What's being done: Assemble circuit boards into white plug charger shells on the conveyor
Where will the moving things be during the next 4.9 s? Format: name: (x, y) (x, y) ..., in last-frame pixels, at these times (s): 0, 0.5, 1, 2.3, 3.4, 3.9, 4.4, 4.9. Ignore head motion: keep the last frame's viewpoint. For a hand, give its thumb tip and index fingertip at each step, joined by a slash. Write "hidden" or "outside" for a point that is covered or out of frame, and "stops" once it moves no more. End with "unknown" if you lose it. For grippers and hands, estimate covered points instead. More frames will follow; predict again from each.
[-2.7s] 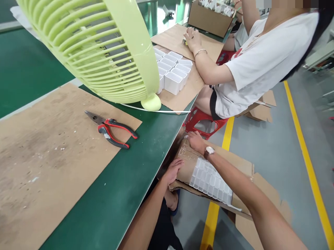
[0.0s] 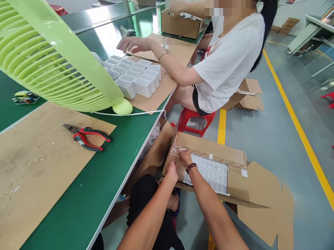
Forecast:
metal tweezers: hidden (213, 166) (225, 164) hidden (210, 160) (241, 169) (257, 173) (251, 167)

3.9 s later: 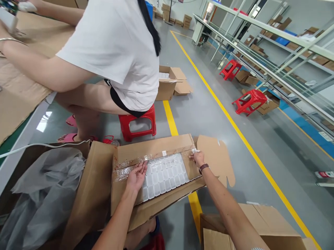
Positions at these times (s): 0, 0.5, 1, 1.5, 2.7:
cardboard box of white charger shells: (158, 177) (159, 178) (160, 177) (160, 176) (157, 193)
metal tweezers: (192, 154) (202, 151) (198, 148) (198, 151) hidden
left hand: (142, 168)/(139, 164) (143, 167)/(138, 163) (143, 167)/(139, 163) (143, 164)/(137, 161) (132, 180)/(123, 168)

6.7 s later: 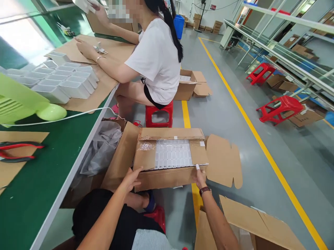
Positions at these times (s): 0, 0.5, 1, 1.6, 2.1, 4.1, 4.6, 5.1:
cardboard box of white charger shells: (171, 156) (171, 156) (174, 165) (174, 160) (174, 163) hidden (172, 159) (172, 159)
metal tweezers: outside outside outside outside outside (79, 164) (159, 157) (159, 159)
left hand: (145, 165)/(133, 165) (138, 165)/(136, 161) (143, 174)/(141, 175) (158, 179)/(147, 162) (145, 177)/(144, 166) unknown
right hand: (192, 166)/(191, 167) (204, 160)/(203, 164) unknown

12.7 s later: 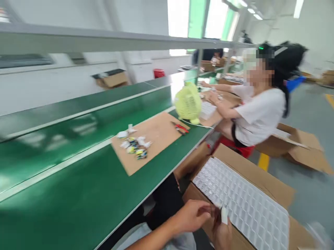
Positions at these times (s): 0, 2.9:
left hand: (209, 216)/(211, 210) (82, 226)/(91, 217)
right hand: (223, 212)/(211, 212) (212, 176)/(207, 172)

